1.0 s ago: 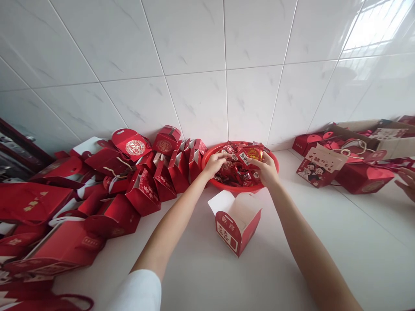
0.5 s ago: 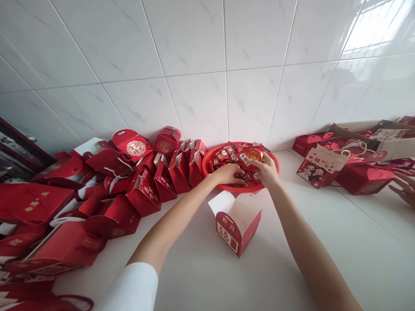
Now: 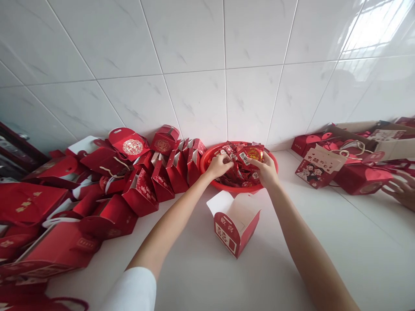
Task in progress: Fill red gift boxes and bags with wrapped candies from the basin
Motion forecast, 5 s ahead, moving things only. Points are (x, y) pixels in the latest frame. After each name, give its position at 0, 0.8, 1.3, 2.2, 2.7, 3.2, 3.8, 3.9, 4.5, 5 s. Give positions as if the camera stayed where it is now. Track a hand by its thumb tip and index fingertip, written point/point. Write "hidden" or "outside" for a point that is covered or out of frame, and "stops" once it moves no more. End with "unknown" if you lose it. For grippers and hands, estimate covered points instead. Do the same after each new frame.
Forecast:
red and gold snack packet: (254, 155) (254, 154) (255, 154) (255, 154) (257, 153) (256, 154) (260, 150) (260, 150) (251, 167) (253, 168)
red candy with white label: (244, 158) (245, 157) (245, 157) (245, 158) (247, 156) (246, 157) (249, 156) (248, 157) (237, 182) (224, 218)
small red wrapped candy: hidden hidden hidden hidden (236, 168) (228, 161) (236, 207) (234, 236) stops
left hand: (232, 164)/(232, 166) (228, 183)/(236, 183) (232, 180)/(238, 178) (237, 189)/(247, 183) (245, 172)/(246, 171) (231, 160)/(237, 163) (231, 212)/(249, 202) (230, 216)/(250, 203) (234, 192)/(230, 177) (227, 211)/(242, 209)
right hand: (246, 158)/(252, 153) (247, 157)/(252, 153) (248, 157)/(253, 153) (247, 157)/(252, 153) (249, 156)/(255, 152) (248, 157)/(253, 153) (252, 157)/(255, 149) (253, 157)/(256, 148) (243, 182)/(241, 159) (248, 177)/(245, 162)

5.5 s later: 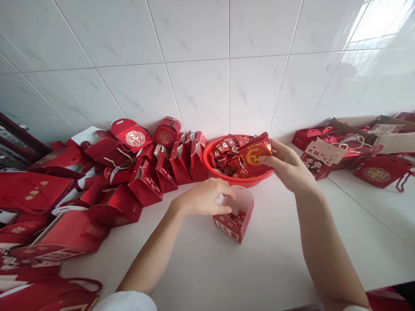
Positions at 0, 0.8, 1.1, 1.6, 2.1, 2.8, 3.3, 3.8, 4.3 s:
red gift box with arched flaps: (233, 217) (235, 221) (236, 214) (233, 208) (227, 204) (225, 206) (228, 206) (226, 207) (225, 209)
red and gold snack packet: (257, 154) (233, 188) (232, 200) (232, 207) (223, 208) hidden hidden hidden hidden
left hand: (232, 208)/(233, 206) (223, 220)/(224, 208) (220, 213)/(231, 197) (219, 209)/(234, 186) (213, 207)/(220, 186) (220, 207)/(222, 194) (222, 213)/(224, 214) (224, 204)/(219, 197) (223, 204)/(222, 197)
right hand: (257, 156)/(251, 146) (236, 185)/(231, 173) (237, 193)/(229, 190) (236, 192)/(226, 198) (243, 194)/(234, 191) (233, 199)/(236, 185) (234, 198)/(238, 189) (236, 200)/(236, 194) (234, 205)/(228, 202)

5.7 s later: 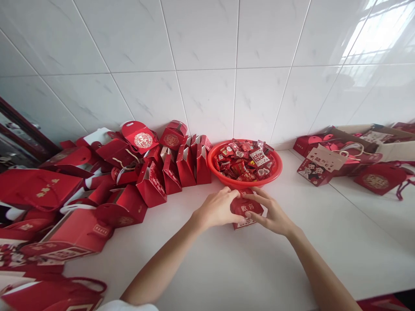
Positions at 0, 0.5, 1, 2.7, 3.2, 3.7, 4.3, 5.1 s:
red gift box with arched flaps: (246, 210) (250, 209) (263, 214) (340, 187) stops
red gift box with cord handles: hidden hidden hidden outside hidden hidden (238, 217) (238, 215)
left hand: (247, 221)/(242, 201) (256, 211)/(246, 200) (266, 224)/(263, 203) (230, 251)/(237, 249) unknown
right hand: (246, 212)/(240, 195) (250, 225)/(250, 202) (261, 224)/(262, 206) unknown

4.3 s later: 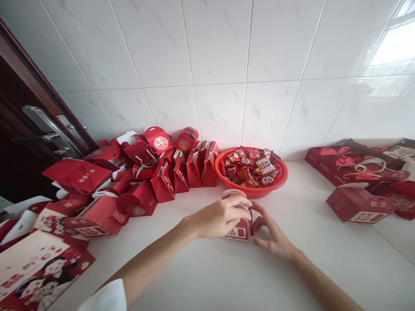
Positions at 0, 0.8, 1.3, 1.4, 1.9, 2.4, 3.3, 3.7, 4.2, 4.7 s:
red gift box with cord handles: (237, 220) (237, 217) (233, 212) (233, 212) (232, 210) (227, 218) (227, 216) (233, 211) stops
left hand: (240, 218)/(250, 224) (230, 205)/(241, 201) (212, 204)/(230, 194) (210, 205)/(226, 197) (232, 222)/(230, 189) (229, 239)/(223, 197) (233, 235)/(223, 194) (235, 221)/(225, 187) (241, 184)/(236, 184) (239, 193)/(235, 185)
right hand: (249, 236)/(250, 204) (250, 207)/(248, 212) (259, 208)/(256, 207) (258, 207)/(254, 206) (257, 208)/(253, 204) (250, 212)/(245, 207) (251, 206)/(246, 200) (265, 197)/(261, 194) (253, 164)/(251, 167) (250, 166)/(249, 169)

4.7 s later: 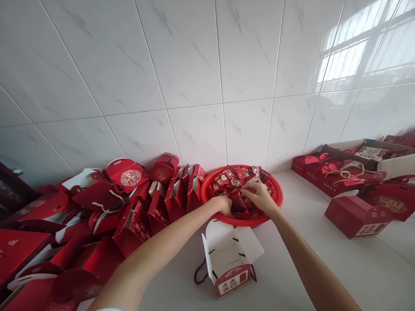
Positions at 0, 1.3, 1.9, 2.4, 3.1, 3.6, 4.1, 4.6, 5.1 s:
handful of red wrapped candies: (246, 187) (250, 186) (252, 184) (255, 183) (259, 180) (246, 189) (250, 186) stops
left hand: (235, 225)/(229, 213) (238, 223)/(237, 217) (237, 222)/(234, 220) (241, 221)/(235, 219) (242, 194)/(237, 199) (244, 197)/(243, 201) (236, 200)/(245, 191) (238, 207)/(242, 181) (238, 200)/(239, 177)
right hand: (242, 191)/(241, 194) (249, 190)/(244, 177) (250, 188)/(247, 175) (252, 187)/(250, 175) (259, 185)/(257, 174) (238, 189)/(241, 188) (252, 185)/(247, 185) (253, 183)/(253, 184) (249, 183)/(251, 185)

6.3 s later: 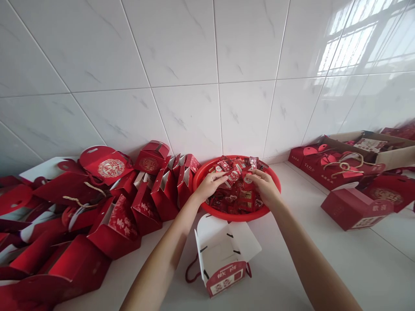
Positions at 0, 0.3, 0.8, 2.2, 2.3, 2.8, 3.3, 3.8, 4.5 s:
left hand: (230, 177)/(233, 173) (233, 183)/(236, 175) (225, 194)/(232, 193) (235, 201)/(236, 199) (235, 197)/(238, 195) (225, 179)/(231, 181) (223, 184)/(231, 189) (238, 196)/(241, 184) (234, 180)/(238, 180)
right hand: (244, 174)/(247, 177) (244, 174)/(245, 175) (254, 168)/(256, 166) (252, 170)/(256, 170) (252, 170)/(256, 170) (253, 169)/(258, 172) stops

